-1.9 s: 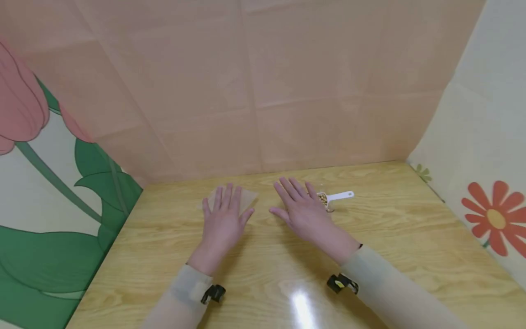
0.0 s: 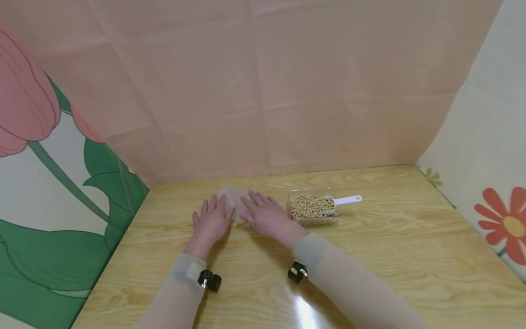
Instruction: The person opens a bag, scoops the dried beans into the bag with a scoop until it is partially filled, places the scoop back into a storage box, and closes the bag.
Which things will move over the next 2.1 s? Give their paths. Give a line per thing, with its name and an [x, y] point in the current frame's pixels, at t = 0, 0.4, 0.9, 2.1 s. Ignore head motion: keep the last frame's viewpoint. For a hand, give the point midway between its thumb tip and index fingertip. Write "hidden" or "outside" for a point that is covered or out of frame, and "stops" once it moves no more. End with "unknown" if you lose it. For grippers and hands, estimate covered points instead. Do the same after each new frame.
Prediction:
clear plastic zip bag: [234, 203] [236, 204] [241, 210] [249, 219]
right hand: [251, 206] [252, 218] [254, 231] [268, 221]

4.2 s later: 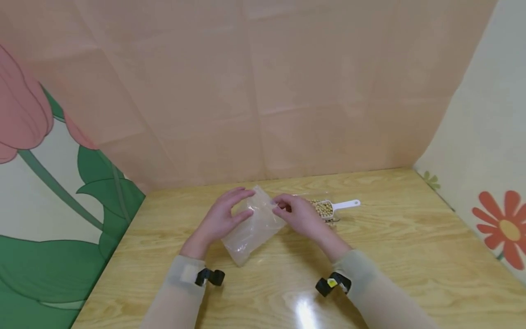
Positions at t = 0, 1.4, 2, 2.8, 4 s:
clear plastic zip bag: [253, 225] [263, 218] [265, 218] [266, 219] [261, 220]
left hand: [263, 203] [272, 205] [275, 207] [277, 210] [272, 208]

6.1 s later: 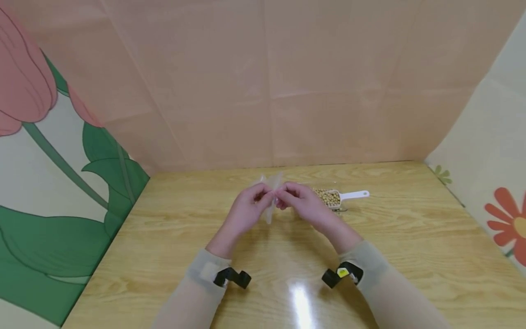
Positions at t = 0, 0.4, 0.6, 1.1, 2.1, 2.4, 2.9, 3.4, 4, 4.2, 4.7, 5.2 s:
left hand: [284, 196] [285, 195] [286, 195] [284, 194] [269, 193] [262, 191] [255, 191] [265, 192] [272, 193] [268, 193] [259, 192] [266, 193]

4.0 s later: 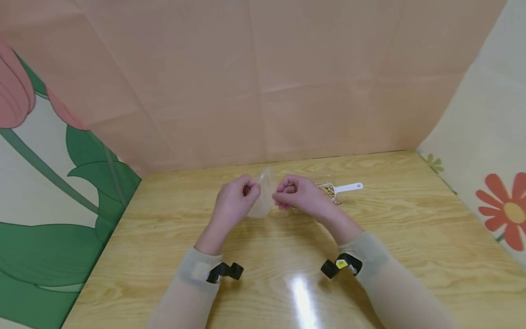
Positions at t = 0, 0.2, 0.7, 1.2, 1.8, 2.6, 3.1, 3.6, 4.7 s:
left hand: [266, 190] [262, 190] [254, 190] [261, 190] stops
right hand: [285, 195] [286, 196] [286, 194] [285, 193] [303, 185] [347, 184] [353, 188] [353, 191] [354, 179]

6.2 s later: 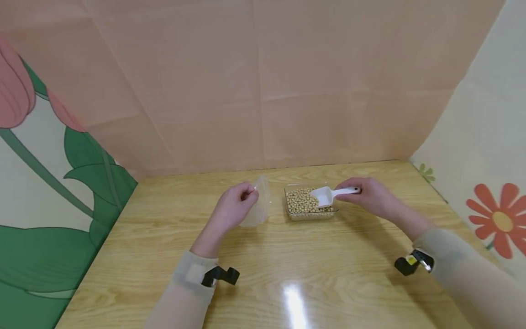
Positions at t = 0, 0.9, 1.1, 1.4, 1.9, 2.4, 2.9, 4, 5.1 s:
white plastic scoop: [332, 194] [325, 196] [326, 195] [328, 195] [330, 192] [323, 190] [305, 191] [290, 192] [290, 190]
right hand: [346, 194] [337, 198] [340, 197] [344, 196] [346, 193] [340, 190] [320, 192] [305, 193] [305, 190]

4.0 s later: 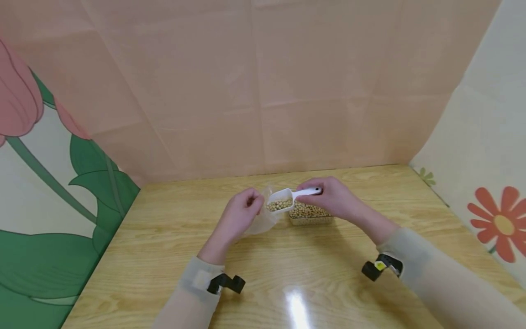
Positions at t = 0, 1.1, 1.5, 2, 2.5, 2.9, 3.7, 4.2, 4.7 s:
white plastic scoop: [292, 196] [292, 195] [303, 189] [324, 189] [337, 192] [341, 193] [333, 198] [328, 201] [323, 202]
right hand: [307, 197] [307, 194] [318, 190] [341, 190] [353, 192] [355, 193] [346, 198] [341, 202] [337, 203]

